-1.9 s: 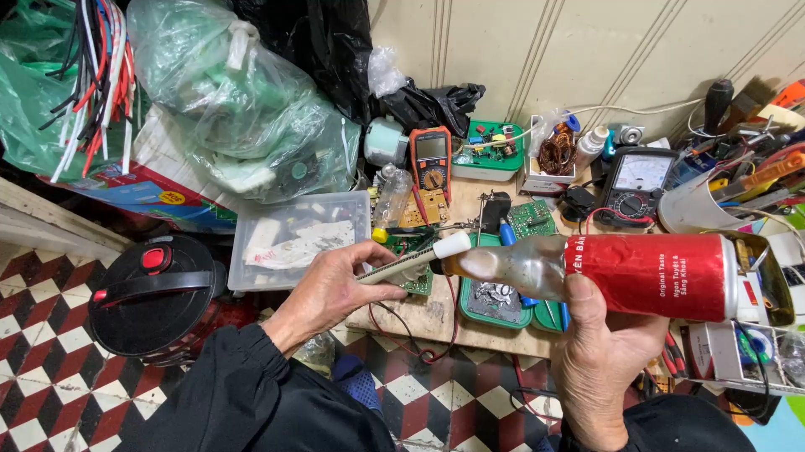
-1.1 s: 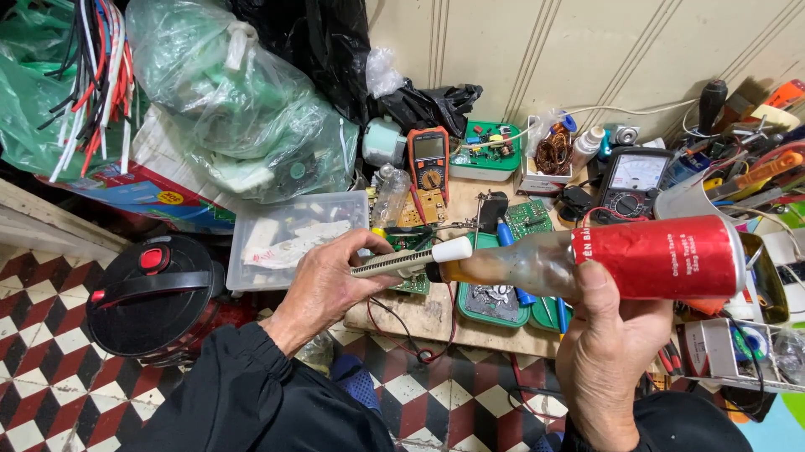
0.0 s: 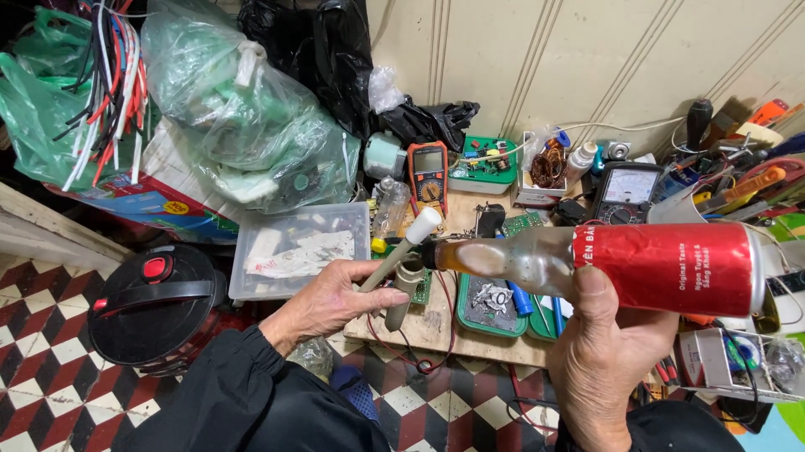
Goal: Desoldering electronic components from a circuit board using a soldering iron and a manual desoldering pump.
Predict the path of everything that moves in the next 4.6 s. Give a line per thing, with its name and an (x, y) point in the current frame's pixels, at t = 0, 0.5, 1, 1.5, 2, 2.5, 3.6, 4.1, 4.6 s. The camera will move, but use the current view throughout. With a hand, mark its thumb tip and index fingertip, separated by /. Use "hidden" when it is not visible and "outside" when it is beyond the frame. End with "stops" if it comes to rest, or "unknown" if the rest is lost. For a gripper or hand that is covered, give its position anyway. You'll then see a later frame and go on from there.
glass oil bottle with red can sleeve: (601, 264) (602, 282) (408, 330) (313, 337) (312, 317) stops
beige desoldering pump with white cap: (396, 270) (383, 263) (184, 248) (87, 275) (85, 279) (278, 205) (443, 224) (465, 244) (464, 247)
left hand: (400, 300)/(403, 295) (386, 288)/(391, 266) (215, 260)/(205, 244) (128, 276)/(118, 268) (123, 274)/(114, 267) (294, 231)/(304, 213) (423, 169)/(454, 175) (453, 181)/(481, 189) (455, 186)/(482, 192)
right hand: (594, 274)/(634, 257) (598, 289)/(629, 266) (439, 306)/(419, 311) (332, 318)/(314, 337) (341, 351)/(334, 355) (333, 287)/(331, 244) (525, 320)/(524, 280) (507, 326)/(508, 290) (516, 318)/(498, 300)

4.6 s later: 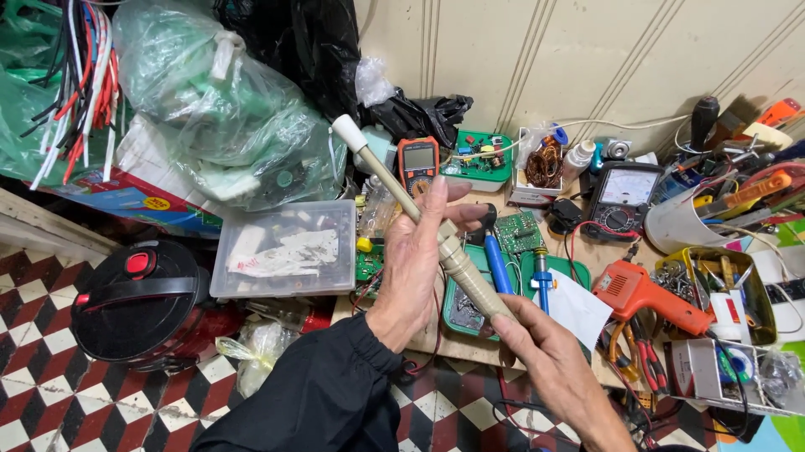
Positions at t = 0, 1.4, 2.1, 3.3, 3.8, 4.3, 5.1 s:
beige desoldering pump with white cap: (449, 249) (473, 266) (486, 313) (518, 355) (526, 298) (529, 269) (516, 302)
left hand: (436, 186)/(468, 192) (479, 199)/(523, 211) (475, 316)/(476, 299) (524, 349)/(550, 310) (550, 327)/(532, 275) (519, 229)/(544, 305) (492, 306)/(496, 294)
right hand: (502, 323)/(486, 303) (499, 344)/(463, 332) (661, 275)/(593, 255) (599, 316)/(547, 329) (687, 325)/(626, 317) (662, 314)/(604, 311) (750, 300)/(661, 292)

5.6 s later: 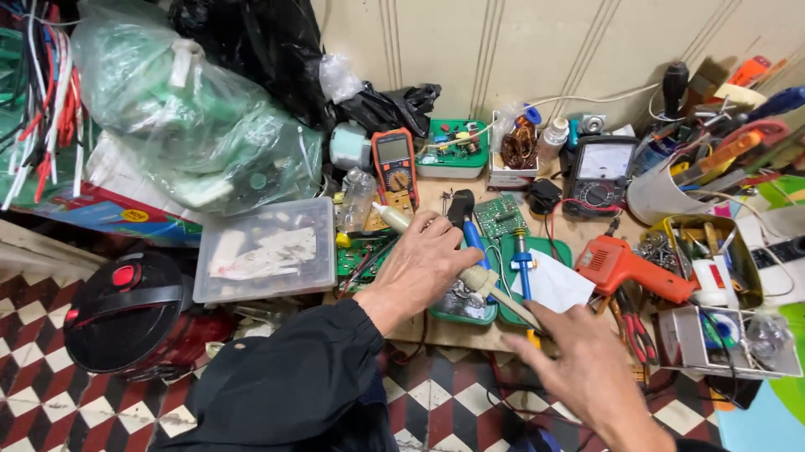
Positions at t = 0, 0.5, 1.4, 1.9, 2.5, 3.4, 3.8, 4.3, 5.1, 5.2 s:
beige desoldering pump with white cap: (472, 275) (462, 304) (480, 307) (548, 287) (565, 284) (559, 312) (555, 310) (555, 309) (551, 307) (535, 304)
left hand: (462, 259)/(470, 257) (377, 204)/(396, 193) (398, 223)/(423, 235) (455, 306)/(463, 300) (498, 334)/(509, 321) (519, 421)/(545, 396) (519, 420)/(540, 396) (518, 418)/(540, 394) (523, 365)/(504, 300) (522, 361)/(501, 280)
right hand: (508, 340)/(530, 307) (513, 369)/(523, 356) (553, 282)/(496, 292) (726, 253)/(664, 243) (605, 257)/(565, 240) (581, 282)/(547, 255) (571, 279)/(543, 253) (551, 289)/(549, 246) (534, 296)/(555, 252) (516, 302)/(536, 255)

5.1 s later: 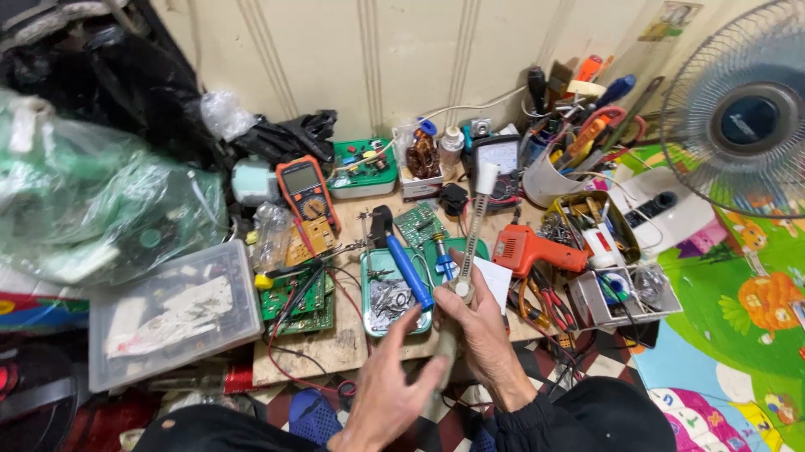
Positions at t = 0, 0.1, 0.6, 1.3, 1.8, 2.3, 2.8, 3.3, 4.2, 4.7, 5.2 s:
beige desoldering pump with white cap: (457, 301) (443, 303) (361, 330) (382, 368) (331, 314) (159, 300) (167, 280) (161, 288) stops
blue and yellow desoldering pump plunger: (445, 265) (445, 265) (445, 265) (445, 265) (445, 265) (445, 265) (445, 265) (445, 265) (438, 265) (442, 261) (404, 324)
left hand: (444, 364)/(417, 306) (444, 359)/(412, 288) (337, 338)/(339, 320) (369, 373)/(358, 375) (308, 329)/(309, 305) (169, 312)/(157, 279) (170, 306)/(126, 273) (347, 344)/(342, 318) (374, 290)/(382, 293) (365, 285)/(370, 288) (338, 287)/(344, 288)
right hand: (438, 296)/(450, 250) (422, 307)/(435, 257) (446, 258)/(420, 251) (422, 312)/(386, 318) (466, 286)/(451, 294) (458, 293)/(456, 280) (431, 315)/(443, 289) (393, 310)/(395, 290) (435, 273)/(454, 262) (435, 266)/(453, 257) (413, 340)/(410, 309)

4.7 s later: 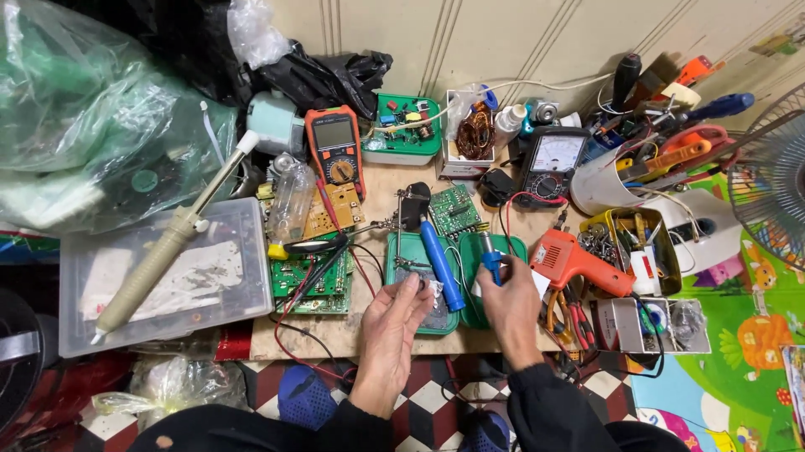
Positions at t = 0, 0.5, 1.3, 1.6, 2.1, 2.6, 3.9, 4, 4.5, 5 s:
blue and yellow desoldering pump plunger: (493, 266) (462, 348) (451, 354) (458, 351) (475, 353) (470, 362) (435, 325) (437, 332) (436, 336) (434, 328)
left hand: (411, 283)/(412, 285) (389, 289)/(392, 287) (412, 323)/(412, 311) (422, 325)/(443, 313) (469, 359)/(476, 336) (457, 348)/(471, 345) (417, 312)/(415, 289) (416, 312)/(413, 291) (401, 298)/(421, 289) (401, 304)/(415, 298)
right hand: (483, 270)/(501, 262) (465, 365)/(463, 326) (453, 369)/(455, 329) (463, 368)/(465, 327) (490, 344)/(455, 337) (480, 342)/(453, 334) (436, 337)/(432, 297) (433, 339)/(445, 287) (431, 345)/(425, 290) (431, 335)/(427, 298)

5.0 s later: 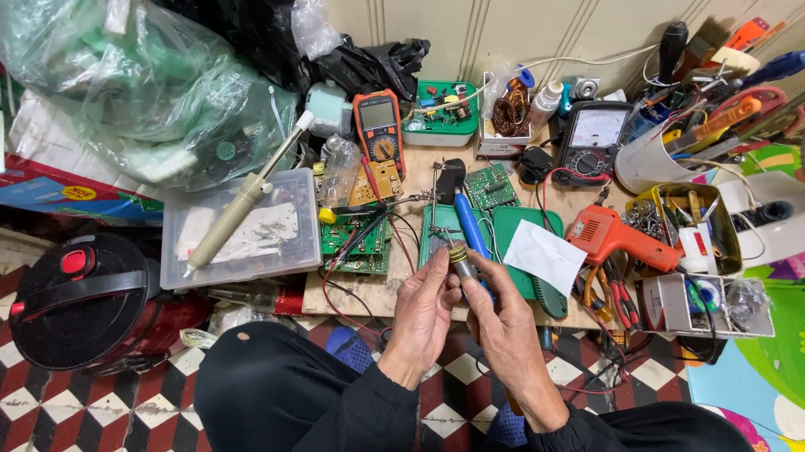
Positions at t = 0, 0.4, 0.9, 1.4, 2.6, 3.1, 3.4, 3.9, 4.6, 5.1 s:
blue and yellow desoldering pump plunger: (470, 279) (478, 288) (478, 290) (471, 302) (513, 329) (509, 330) (506, 330) (487, 317) (497, 331) (499, 315)
crumpled dirty tissue: (459, 261) (459, 261) (459, 261) (459, 261) (451, 252) (465, 256) (462, 259) (464, 266) (467, 281) (473, 276)
left hand: (441, 260)/(454, 257) (448, 261)/(465, 262) (444, 259)/(472, 245) (452, 266)/(475, 261) (438, 235)/(443, 239) (453, 260)/(457, 250) (443, 261)/(448, 260) (456, 270)/(458, 263) (468, 279)/(466, 272) (472, 279)/(475, 274)
right hand: (468, 286)/(465, 256) (464, 294)/(482, 248) (455, 301)/(492, 251) (480, 300)/(480, 271) (516, 291)/(503, 277) (508, 287)/(496, 278) (520, 285)/(484, 292) (486, 298)/(480, 280) (496, 294)/(492, 290) (495, 294)/(492, 282)

